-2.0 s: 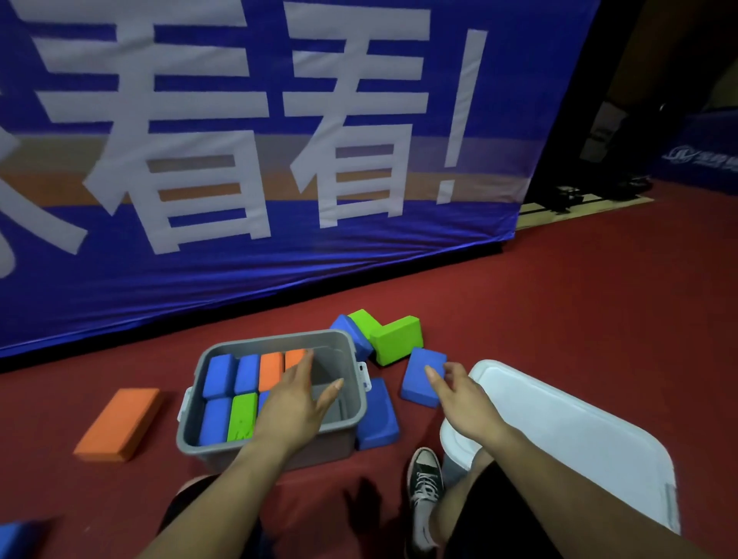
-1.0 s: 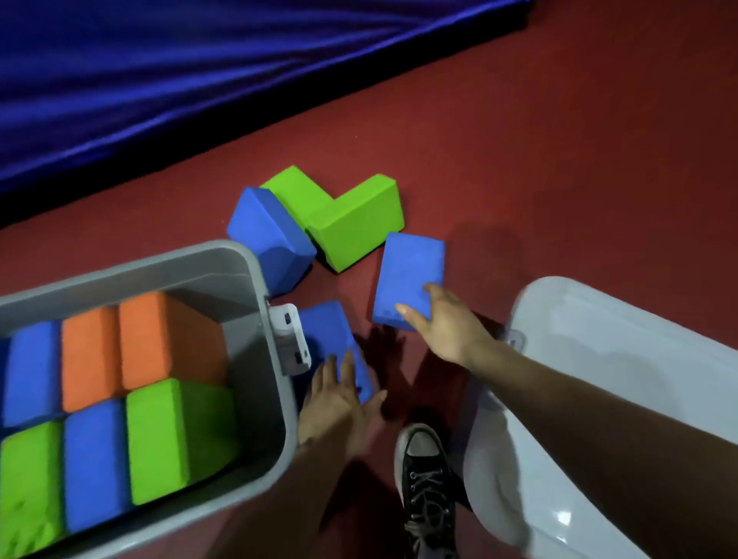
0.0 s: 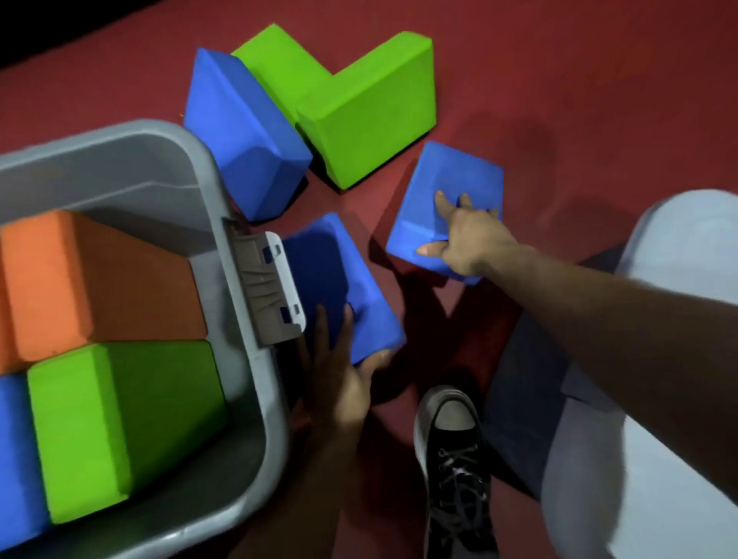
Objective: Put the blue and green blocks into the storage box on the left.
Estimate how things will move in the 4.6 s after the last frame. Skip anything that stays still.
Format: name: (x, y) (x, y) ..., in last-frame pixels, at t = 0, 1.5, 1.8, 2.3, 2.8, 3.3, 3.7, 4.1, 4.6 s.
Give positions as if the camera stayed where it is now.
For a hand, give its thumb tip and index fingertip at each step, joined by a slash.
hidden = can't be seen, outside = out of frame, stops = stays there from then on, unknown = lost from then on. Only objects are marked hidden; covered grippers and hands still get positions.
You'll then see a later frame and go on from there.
blue foam block: (340, 290) outside hidden hidden hidden hidden outside outside outside
blue foam block: (447, 211) hidden hidden hidden hidden hidden outside outside outside

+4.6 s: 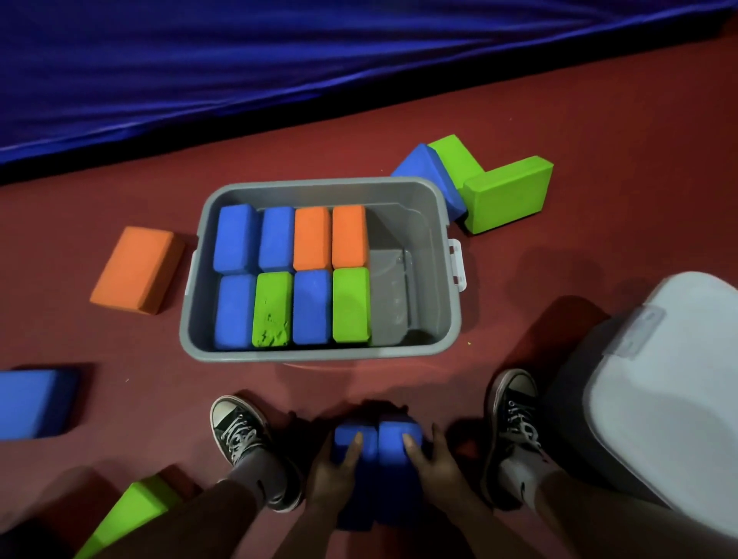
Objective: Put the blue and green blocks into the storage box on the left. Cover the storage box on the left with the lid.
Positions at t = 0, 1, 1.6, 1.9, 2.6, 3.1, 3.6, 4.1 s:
blue foam block: (355, 473) outside hidden hidden hidden hidden hidden hidden
blue foam block: (400, 470) outside hidden hidden hidden hidden hidden hidden
left hand: (363, 445)/(349, 443) (651, 494)/(510, 377) outside outside outside outside unknown
right hand: (408, 436)/(426, 426) outside outside outside outside outside unknown

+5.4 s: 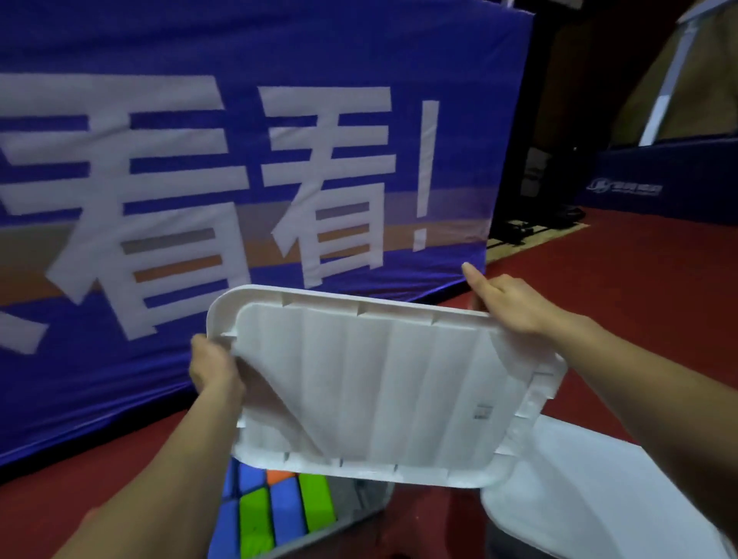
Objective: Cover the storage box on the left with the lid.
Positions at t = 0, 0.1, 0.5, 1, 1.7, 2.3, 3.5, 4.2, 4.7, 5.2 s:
white ribbed plastic box lid: (386, 386) (341, 389) (301, 403) (277, 407) (279, 420) (298, 465) (296, 474) (295, 477) (296, 472) (295, 471)
left hand: (203, 349)/(219, 345) (147, 365)/(172, 362) (81, 387)/(101, 384) (77, 413)/(128, 417) (166, 441)/(168, 480) (215, 494)/(208, 501) (209, 492)/(185, 504) (198, 486)/(168, 531) (195, 488)/(180, 510) (217, 471)/(185, 496)
right hand: (462, 268)/(478, 323) (439, 269)/(451, 323) (417, 323)/(429, 338) (380, 335)/(406, 367) (364, 362)/(389, 360) (368, 425)/(378, 436) (367, 450)/(393, 445) (357, 430)/(379, 435) (366, 414)/(376, 435) (350, 418)/(366, 428)

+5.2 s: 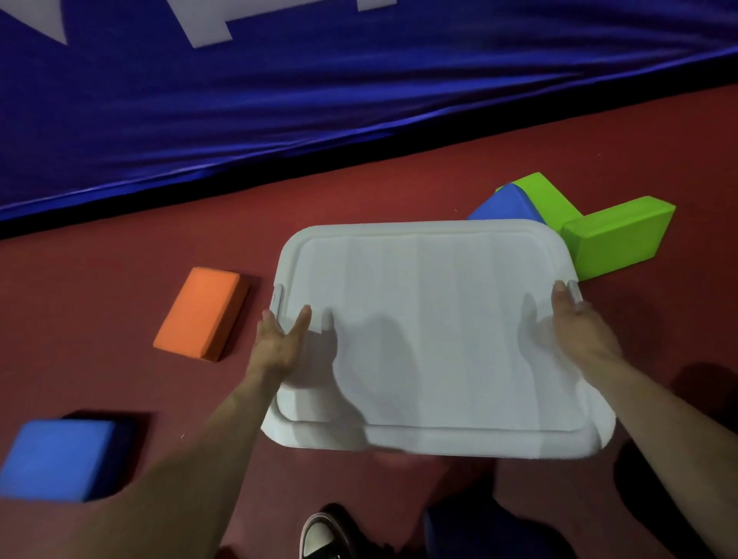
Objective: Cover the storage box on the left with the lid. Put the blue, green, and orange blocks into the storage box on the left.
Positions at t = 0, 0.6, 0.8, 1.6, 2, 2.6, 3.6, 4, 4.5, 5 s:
blue foam block: (452, 534) (452, 534) (452, 534) (452, 534) outside outside outside outside outside outside
blue foam block: (507, 537) (507, 537) (507, 537) (507, 537) outside outside outside outside outside outside
left hand: (310, 302)/(272, 310) outside/(238, 474) outside outside outside/(428, 544) outside unknown
right hand: (558, 283)/(572, 301) outside outside outside (522, 551)/(522, 558) outside unknown

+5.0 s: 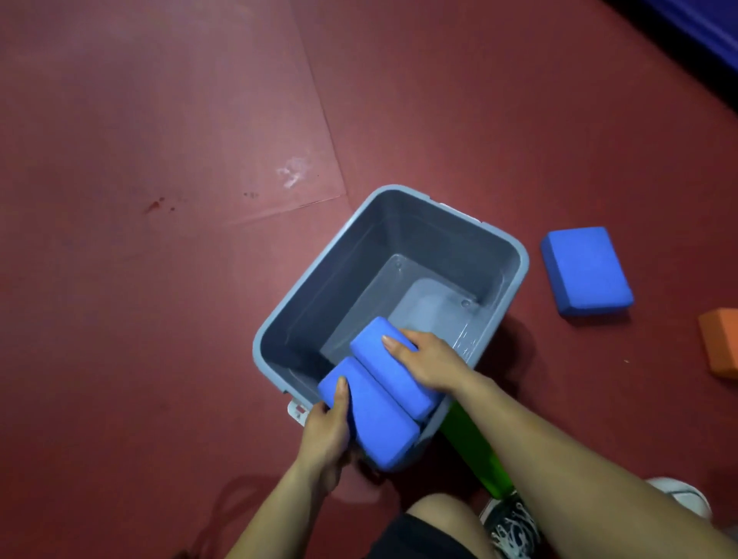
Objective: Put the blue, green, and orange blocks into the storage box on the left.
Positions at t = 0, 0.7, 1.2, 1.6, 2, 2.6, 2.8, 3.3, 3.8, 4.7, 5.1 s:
blue foam block: (395, 367) (378, 380) (380, 372) (385, 353) stops
green foam block: (475, 449) (475, 449) (475, 449) (475, 449) (475, 449) (476, 434) (469, 432) (514, 405) (545, 407) (577, 367) (547, 327)
left hand: (347, 376)/(360, 395) (355, 383)/(323, 377) (358, 375)/(323, 372) (427, 341)/(400, 325) (547, 400)/(513, 374) (485, 408)/(463, 396) (486, 403)/(460, 418) (547, 386)/(502, 375) (558, 353)/(542, 381) (641, 330)/(605, 355) (574, 294)/(566, 314)
right hand: (384, 338)/(389, 352) (376, 354)/(386, 340) (394, 344)/(417, 329) (467, 335)/(481, 318) (576, 392)/(582, 391) (568, 407)/(554, 421) (537, 405)/(526, 423) (578, 407)/(574, 430) (609, 406)/(591, 418) (650, 340)/(620, 352) (640, 296)/(592, 321)

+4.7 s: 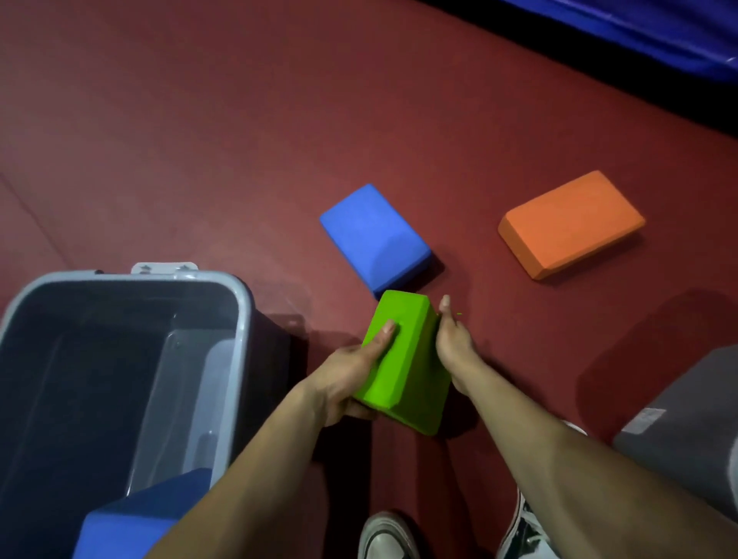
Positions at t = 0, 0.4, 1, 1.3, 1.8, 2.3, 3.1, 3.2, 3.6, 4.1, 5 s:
green foam block: (406, 361) (344, 334) (319, 310) (325, 324) (353, 360) (362, 386) hidden hidden outside outside outside
blue foam block: (376, 239) (376, 239) (372, 236) (375, 242) (439, 353) (408, 379) hidden hidden outside outside outside
left hand: (398, 320)/(396, 357) (323, 304)/(338, 327) (304, 282)/(321, 308) (311, 300)/(325, 320) (341, 344)/(345, 352) (351, 376)/(355, 380) unknown
right hand: (444, 299)/(435, 319) (409, 256)/(398, 298) (396, 230)/(421, 243) (401, 244)/(418, 268) (435, 320)/(474, 306) (403, 362)/(409, 360) unknown

